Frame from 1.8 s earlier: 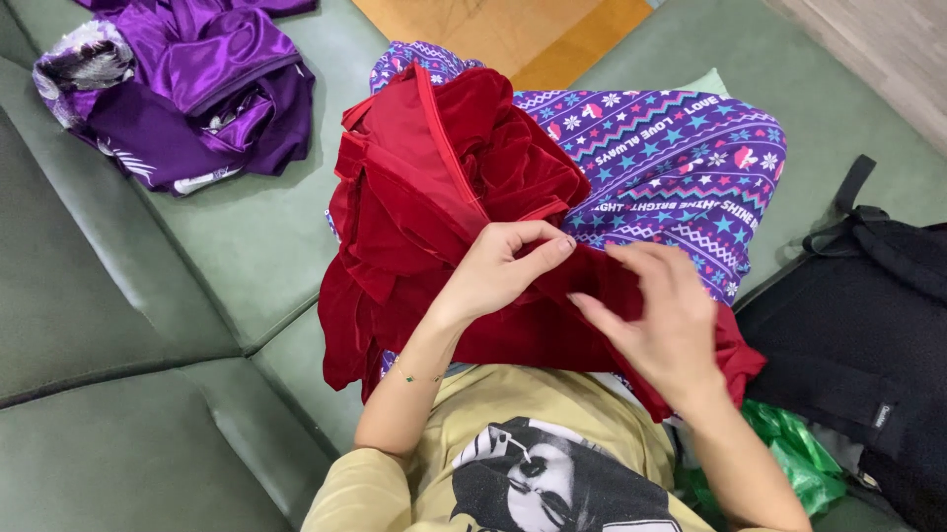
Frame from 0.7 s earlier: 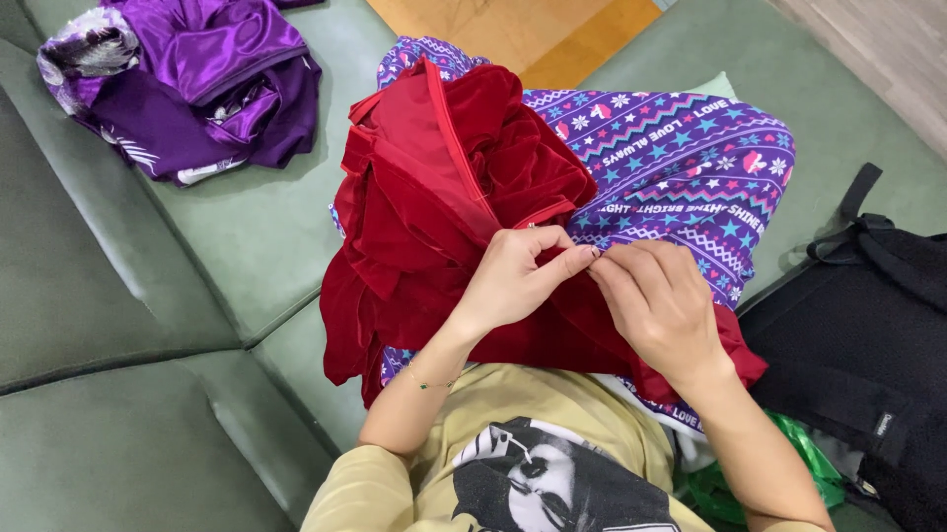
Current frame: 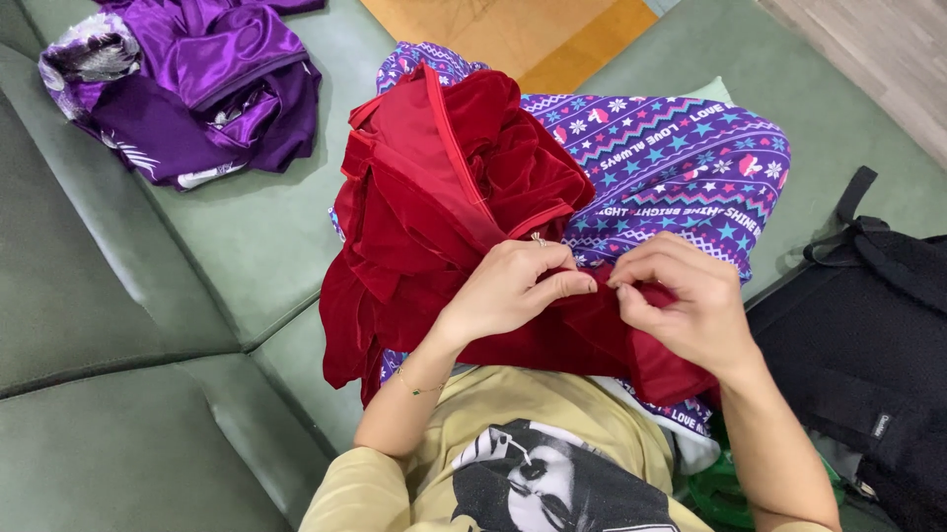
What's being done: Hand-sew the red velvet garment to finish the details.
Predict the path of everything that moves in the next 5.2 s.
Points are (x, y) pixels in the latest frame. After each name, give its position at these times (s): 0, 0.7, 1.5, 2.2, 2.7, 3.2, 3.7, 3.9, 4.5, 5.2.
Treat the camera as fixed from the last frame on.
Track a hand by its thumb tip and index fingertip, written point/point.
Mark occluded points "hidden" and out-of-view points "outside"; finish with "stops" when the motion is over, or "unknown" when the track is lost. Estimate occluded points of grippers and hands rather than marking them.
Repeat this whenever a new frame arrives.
red velvet garment: (456, 241) (464, 240) (478, 230) (506, 246) (549, 257) (529, 242) (503, 247) (505, 246) (480, 270) (479, 258)
left hand: (594, 280)/(569, 289) (643, 286)/(625, 266) (595, 247)/(587, 217) (518, 122)/(493, 99) (575, 183)/(565, 98) (634, 243)/(648, 210) (468, 218)/(494, 189) (452, 208)/(459, 200) (431, 205)/(429, 203) (397, 189)/(395, 197)
right hand: (614, 277)/(617, 290) (815, 270)/(779, 258) outside outside unknown

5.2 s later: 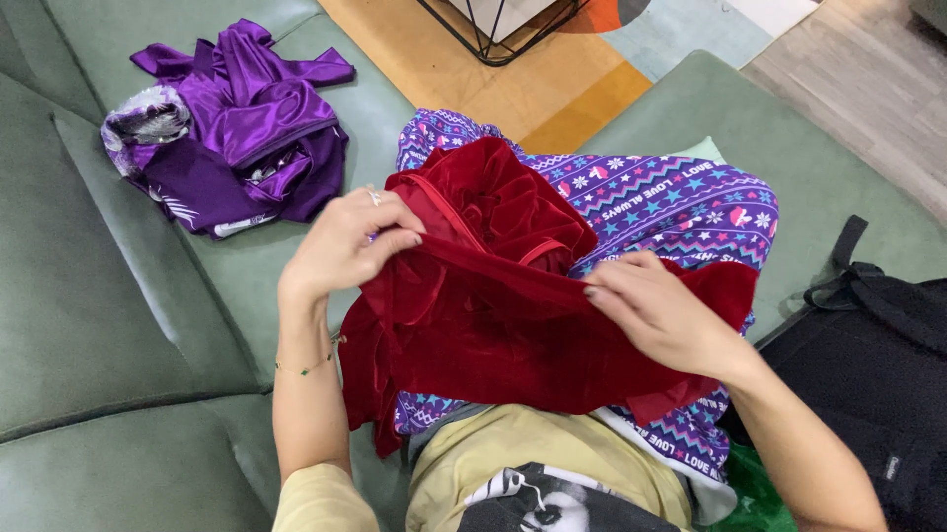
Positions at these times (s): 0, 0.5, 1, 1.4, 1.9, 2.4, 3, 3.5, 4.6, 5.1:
red velvet garment: (496, 296) (479, 273) (512, 281) (500, 276) (516, 292) (514, 278) (511, 272) (511, 278) (502, 282) (481, 267)
left hand: (422, 233)/(420, 240) (619, 311)/(602, 291) (414, 198)/(405, 222) (390, 169)/(375, 154) (554, 248)/(538, 267) (499, 182)/(475, 215) (381, 172)/(386, 208) (480, 231)/(480, 238) (425, 213)/(426, 210) (623, 323)/(626, 328)
right hand: (594, 294)/(589, 306) (624, 296)/(635, 322) (672, 313)/(651, 337) (661, 314)/(655, 334) (649, 298)/(668, 330) (694, 250)/(689, 251) (738, 309)/(705, 325) (651, 269)/(648, 218) (692, 326)/(682, 328) (673, 341)/(663, 341)

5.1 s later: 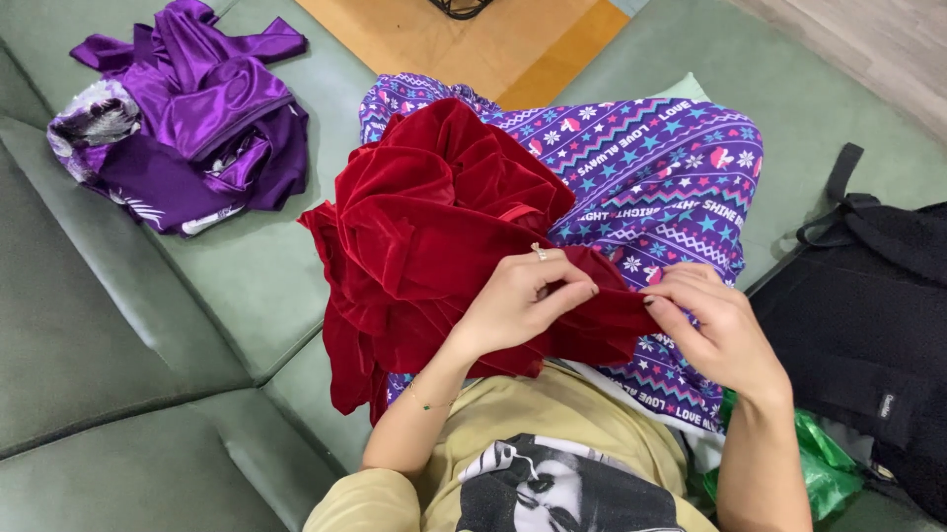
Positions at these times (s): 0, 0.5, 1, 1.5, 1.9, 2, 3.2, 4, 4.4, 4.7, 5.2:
left hand: (595, 289)/(599, 294) (561, 270)/(569, 284) (609, 307)/(620, 282) (607, 299)/(617, 289) (592, 290)/(605, 299) (596, 290)/(605, 300) (610, 316)/(614, 309) (603, 321)/(608, 319) (605, 321)/(613, 321) stops
right hand: (650, 302)/(641, 302) (604, 300)/(610, 261) (621, 301)/(622, 302) (617, 307)/(628, 318) (627, 309)/(633, 313) (632, 306)/(632, 312) (643, 310)/(644, 320) (641, 328)/(639, 331) (633, 331)/(635, 329) (631, 331)/(632, 326) (641, 326)/(635, 330)

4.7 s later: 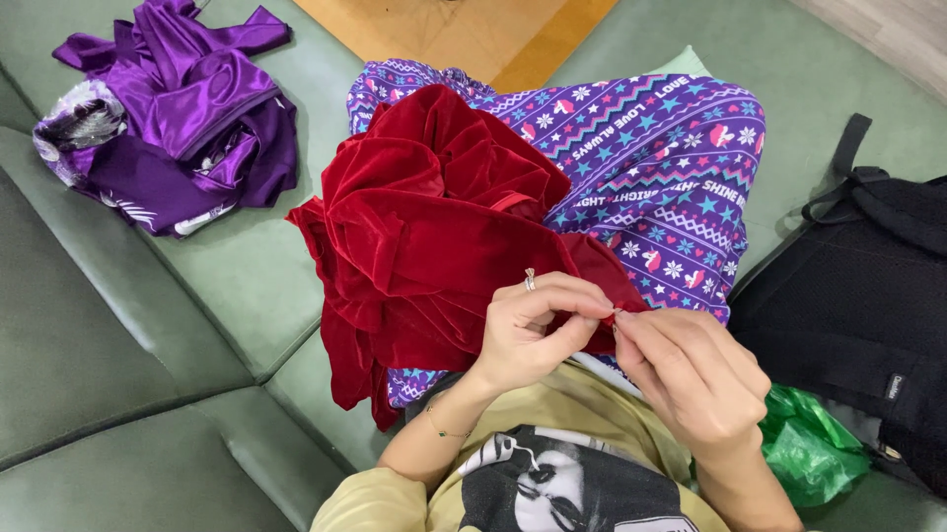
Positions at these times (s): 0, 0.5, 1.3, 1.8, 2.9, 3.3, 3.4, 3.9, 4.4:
left hand: (595, 312)/(604, 313) (598, 316)/(607, 314) (592, 314)/(601, 312) (590, 314)/(596, 307) (577, 303)/(582, 291) (582, 294)/(581, 265) (588, 307)/(594, 274) (593, 313)/(590, 281) (590, 311)/(584, 263)
right hand: (622, 324)/(623, 319) (632, 319)/(625, 323) (644, 323)/(644, 329) (643, 335)/(646, 327) (652, 289)/(645, 298) (632, 298)/(639, 300) (616, 303)/(624, 306) (585, 320)/(594, 328) (716, 213)/(717, 207)

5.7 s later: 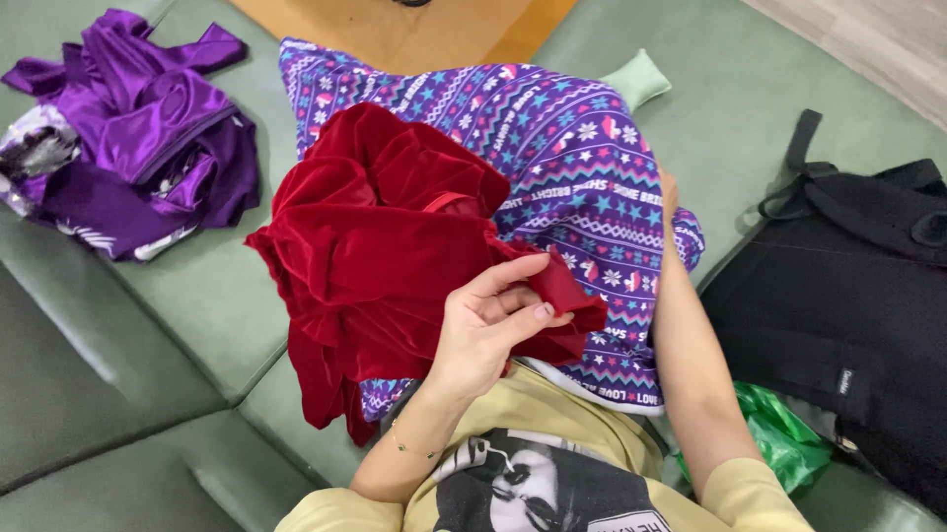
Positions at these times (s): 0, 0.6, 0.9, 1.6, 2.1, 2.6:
orange-handled thread snips: hidden (672, 348) (645, 376) (633, 396) (617, 380) (589, 379)
left hand: (551, 313)/(543, 260) (562, 325)/(558, 293) (556, 335)/(552, 309) (558, 336)/(554, 313) (559, 337)/(556, 317) (555, 329)/(561, 319)
right hand: (659, 177)/(658, 181) (659, 319)/(661, 339) (610, 352)/(604, 348) (595, 355)/(595, 347) (580, 344)/(585, 335) (575, 340)/(580, 328)

